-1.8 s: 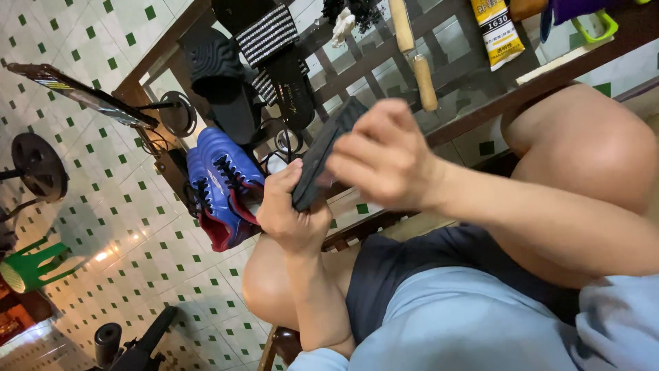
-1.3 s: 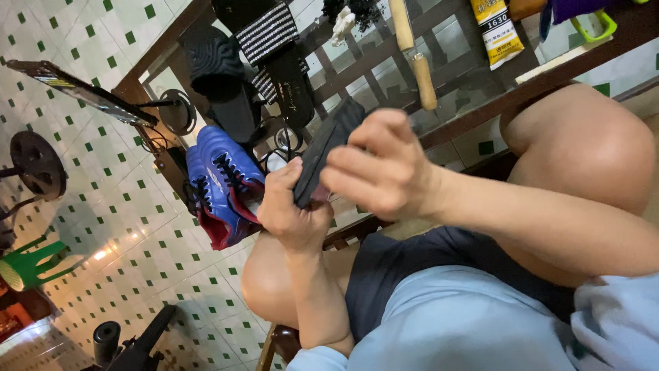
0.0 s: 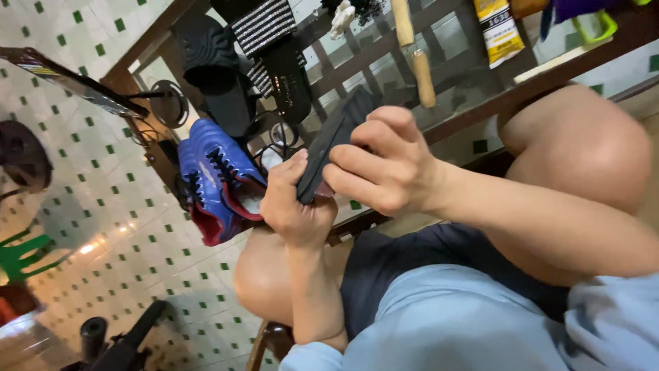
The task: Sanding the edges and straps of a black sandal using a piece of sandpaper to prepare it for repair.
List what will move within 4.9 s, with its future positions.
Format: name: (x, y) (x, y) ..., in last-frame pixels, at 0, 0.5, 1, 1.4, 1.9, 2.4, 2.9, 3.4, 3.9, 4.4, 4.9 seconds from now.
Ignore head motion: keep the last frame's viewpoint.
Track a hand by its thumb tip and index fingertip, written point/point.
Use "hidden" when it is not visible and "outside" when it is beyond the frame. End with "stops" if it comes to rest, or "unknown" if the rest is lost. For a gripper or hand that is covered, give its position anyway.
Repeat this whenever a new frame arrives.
black slide sandal: (333, 144) (327, 157) (326, 156) (334, 156) (331, 152) (328, 161) (349, 154) (348, 127) (349, 123) (353, 127) (353, 129)
small piece of sandpaper: (324, 188) (327, 156) (325, 170) (327, 184) (329, 193) (342, 140) hidden hidden hidden hidden hidden
left hand: (318, 173)/(306, 163) (305, 177)/(302, 172) (309, 180)/(305, 174) (314, 177)/(311, 171) (313, 179)/(311, 172) (307, 188)/(304, 179) (127, 203)/(158, 125) outside/(45, 124) (5, 135)/(44, 127) outside/(44, 114) outside/(3, 143)
right hand: (323, 179)/(337, 168) (315, 143)/(335, 145) (316, 163)/(333, 159) (315, 176)/(333, 172) (316, 180)/(334, 182) (340, 114)/(349, 128) (362, 139)/(354, 148) (372, 115)/(380, 132) (380, 110)/(389, 132) (390, 117)/(398, 138) (384, 114)/(392, 135)

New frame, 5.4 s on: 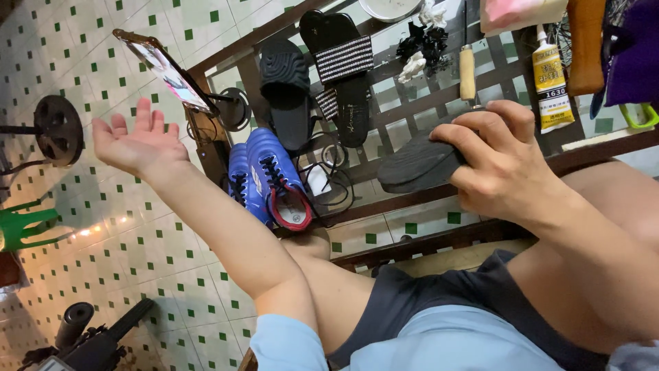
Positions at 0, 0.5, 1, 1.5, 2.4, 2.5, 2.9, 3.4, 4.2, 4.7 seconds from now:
black slide sandal: (432, 162) (432, 159) (425, 174) (417, 151) stops
small piece of sandpaper: hidden hidden hidden (424, 175) (412, 179) (413, 176) (407, 177) (410, 175) (425, 153) (421, 151)
left hand: (102, 124)/(121, 111) (149, 101)/(144, 75) (398, 193)/(409, 163) (385, 186)/(394, 154) (399, 177)/(395, 155) (389, 185)/(393, 155) (388, 187)/(393, 154) (384, 184)/(389, 153) (382, 180)/(383, 153) (384, 187)/(386, 154)
right hand: (470, 155)/(473, 175) (470, 154)/(476, 175) (450, 163)/(445, 175) (421, 163)/(431, 158) (431, 155)/(421, 162) (426, 154)/(419, 159) (430, 151)/(418, 161) (426, 151)/(415, 158) (445, 122)/(439, 141) (431, 122)/(433, 136)

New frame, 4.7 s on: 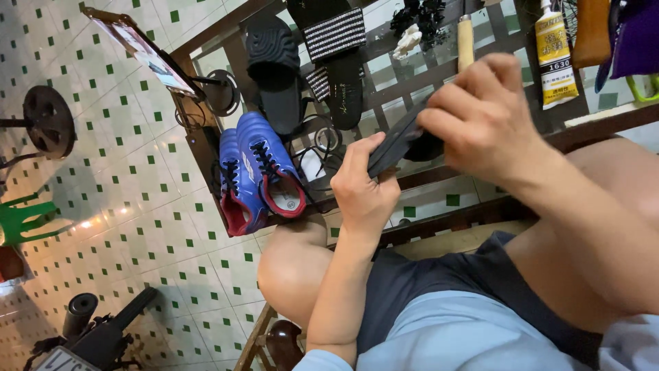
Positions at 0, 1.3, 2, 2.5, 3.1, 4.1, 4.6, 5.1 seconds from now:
small piece of sandpaper: (416, 133) hidden (399, 158) (411, 138) (421, 125) (398, 164) (410, 156) (419, 136)
left hand: (379, 172)/(380, 137) (377, 171)/(378, 137) (382, 163)/(380, 137) (379, 175)/(380, 138) (379, 170)/(379, 138) (379, 176)/(381, 139) (382, 158)/(385, 141) (385, 158)/(385, 144)
right hand: (426, 100)/(429, 116) (453, 83)/(445, 108) (398, 144)/(409, 138) (427, 102)/(428, 123) (452, 88)/(438, 108) (394, 154)/(405, 144) (410, 136)/(412, 142) (432, 104)/(432, 122)

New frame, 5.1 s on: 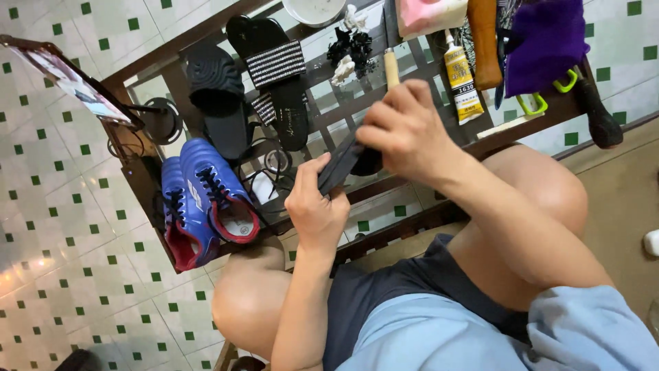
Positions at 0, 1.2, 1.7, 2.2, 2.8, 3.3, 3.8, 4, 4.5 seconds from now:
small piece of sandpaper: (357, 149) (352, 174) (354, 162) (360, 149) (352, 170) (353, 168) (358, 159) (369, 154) hidden
left hand: (330, 172)/(329, 159) (332, 178)/(333, 160) (331, 176)/(331, 159) (329, 173)/(325, 159) (331, 171)/(328, 158) (332, 171)/(327, 157) (332, 171)/(326, 160) (330, 169)/(320, 155) (146, 139)/(96, 112)
right hand: (365, 120)/(367, 136) (353, 152)/(353, 164) (363, 138)/(358, 152) (374, 119)/(368, 136) (355, 148)/(350, 159) (364, 138)/(357, 157) (372, 132)/(360, 144) (382, 128)/(376, 143) (358, 154)/(364, 162)

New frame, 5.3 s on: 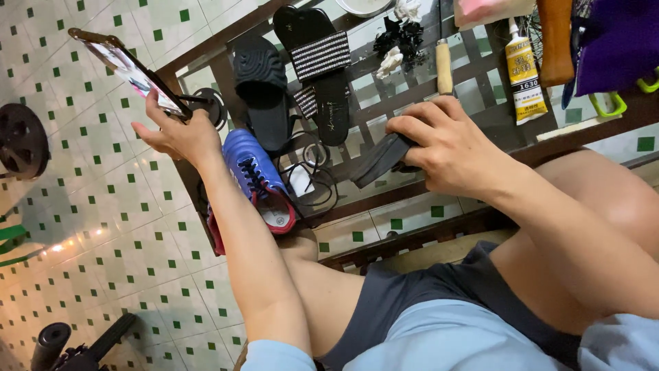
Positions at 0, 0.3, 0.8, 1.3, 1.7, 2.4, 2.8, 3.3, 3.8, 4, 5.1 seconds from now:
small piece of sandpaper: hidden hidden hidden hidden (393, 182) hidden hidden (395, 180) (409, 164) stops
left hand: (200, 115)/(156, 94) (201, 116)/(155, 97) (338, 166)/(331, 138) (381, 172)/(382, 150) (382, 174)/(383, 152) (387, 171)/(376, 157) (389, 173)/(384, 157) (383, 172)/(382, 157) (381, 177)/(377, 159) (380, 177)/(379, 161) (377, 182)/(380, 162)
right hand: (413, 152)/(416, 160) (417, 153)/(415, 160) (422, 151)/(414, 163) (404, 165)/(409, 170) (412, 154)/(400, 162) (412, 135)/(426, 148) (423, 137)/(421, 149) (403, 158)/(402, 164) (405, 153)/(425, 154) (438, 117)/(443, 136) (423, 146)/(426, 158)

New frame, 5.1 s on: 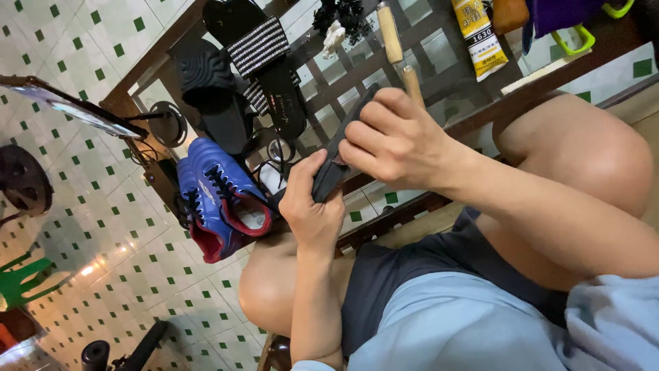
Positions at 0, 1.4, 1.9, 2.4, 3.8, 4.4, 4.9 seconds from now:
small piece of sandpaper: (339, 162) (328, 188) hidden hidden hidden (385, 132) (339, 186)
left hand: (330, 176)/(324, 156) (320, 186)/(323, 154) (325, 163)/(317, 150) (325, 167)/(320, 154) (329, 173)/(325, 155) (323, 182)/(321, 160) (328, 171)/(328, 161)
right hand: (349, 138)/(363, 147) (333, 158)/(348, 165) unknown

